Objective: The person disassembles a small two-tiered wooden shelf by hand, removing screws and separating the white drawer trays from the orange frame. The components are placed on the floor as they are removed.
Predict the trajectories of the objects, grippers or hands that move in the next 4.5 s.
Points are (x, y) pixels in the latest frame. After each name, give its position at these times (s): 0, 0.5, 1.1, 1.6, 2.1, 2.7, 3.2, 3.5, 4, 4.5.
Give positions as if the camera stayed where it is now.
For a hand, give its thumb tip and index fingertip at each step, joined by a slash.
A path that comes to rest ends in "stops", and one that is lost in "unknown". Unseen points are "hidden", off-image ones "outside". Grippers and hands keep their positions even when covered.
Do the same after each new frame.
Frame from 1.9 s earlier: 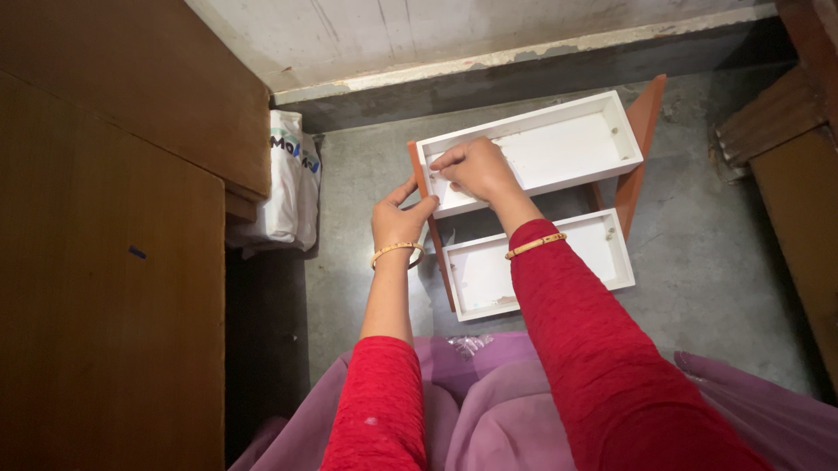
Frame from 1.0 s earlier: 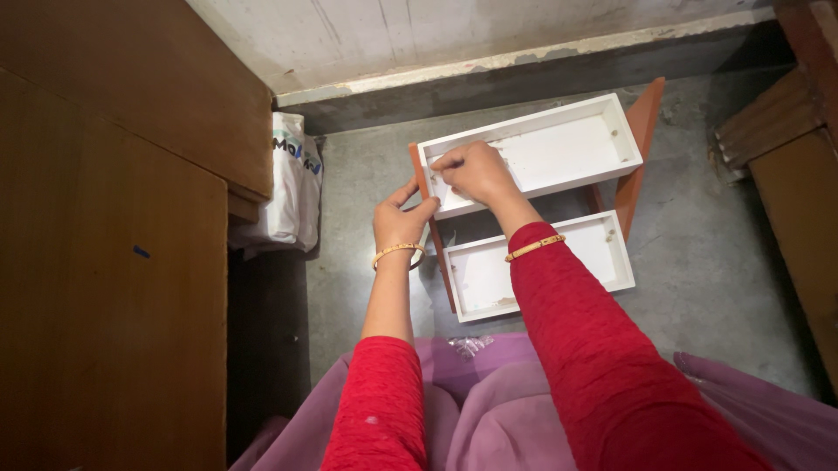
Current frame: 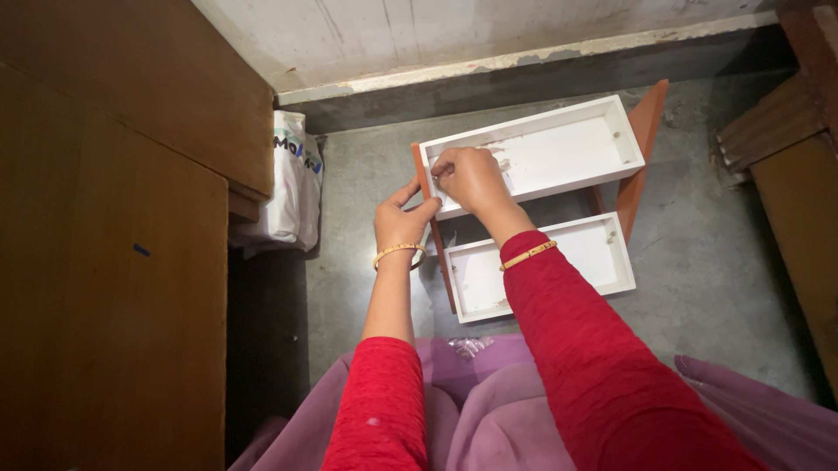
left hand: (437, 202)/(421, 176) (436, 204)/(422, 178) (436, 203)/(420, 178) (438, 201)/(413, 174) (407, 195)/(415, 173) (411, 191)/(403, 178) (386, 267)/(392, 275) (396, 292)/(399, 285) (400, 293)/(400, 287) (383, 276)/(382, 273)
right hand: (441, 178)/(438, 170) (440, 177)/(438, 170) (440, 179)/(438, 174) (442, 173)/(441, 165) (443, 172)/(441, 167) (438, 161)/(438, 154) (387, 288)/(387, 282) (397, 282)/(393, 279) (401, 289)/(401, 285) (383, 276)/(384, 275)

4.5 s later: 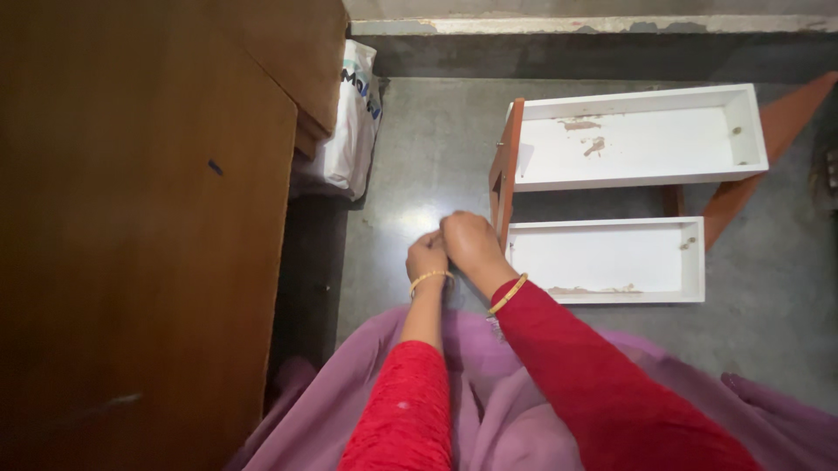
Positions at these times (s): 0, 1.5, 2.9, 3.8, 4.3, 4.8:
left hand: (441, 235)/(439, 233) (520, 176)/(505, 166) stops
right hand: (447, 233)/(448, 233) (528, 186)/(528, 166) (532, 186)/(529, 162) (532, 186)/(529, 164) (536, 186)/(531, 162) (541, 184)/(531, 165)

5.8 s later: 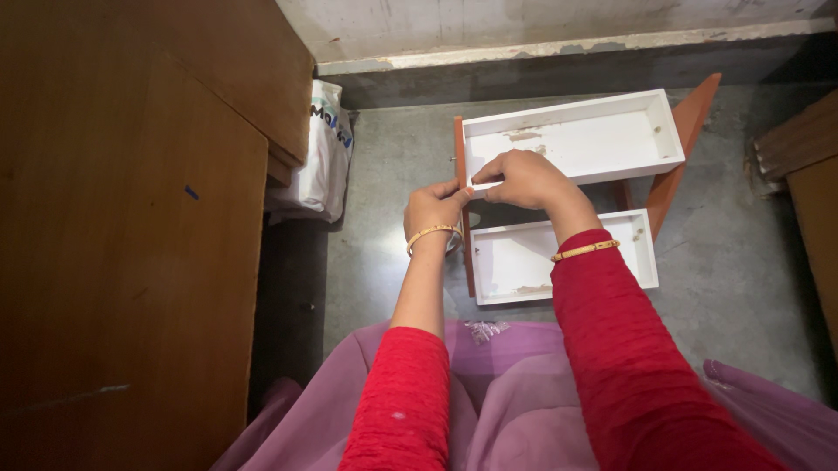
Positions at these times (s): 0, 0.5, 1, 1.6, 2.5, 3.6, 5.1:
small metal nut: (474, 182) (474, 181) (474, 182) (473, 181) (475, 183) (476, 156) hidden
left hand: (469, 191)/(457, 185) (470, 191)/(459, 185) (468, 192)/(457, 184) (468, 191)/(456, 185) (470, 194)/(459, 186) (467, 193)/(454, 183) (416, 277)/(414, 269)
right hand: (488, 198)/(480, 177) (492, 198)/(479, 176) (494, 197)/(479, 179) (491, 199)/(479, 178) (481, 181)/(477, 179) (481, 158)/(486, 151) (431, 263)/(428, 259)

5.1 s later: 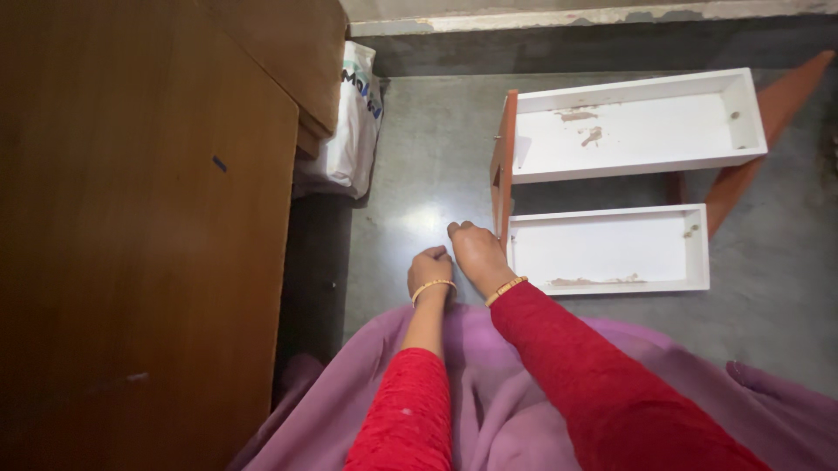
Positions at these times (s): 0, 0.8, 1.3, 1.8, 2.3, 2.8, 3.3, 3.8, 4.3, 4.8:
left hand: (444, 255)/(442, 247) (601, 126)/(605, 110) (734, 87)/(731, 80) (730, 110)/(729, 101) (747, 108)/(744, 99) (751, 103)/(740, 101) (751, 101)/(735, 103) (743, 97)/(721, 109) stops
right hand: (462, 241)/(458, 236) (628, 128)/(614, 120) (824, 54)/outside (779, 111)/(775, 101) (775, 117)/(769, 108) (768, 115)/(767, 102) (770, 116)/(768, 106) stops

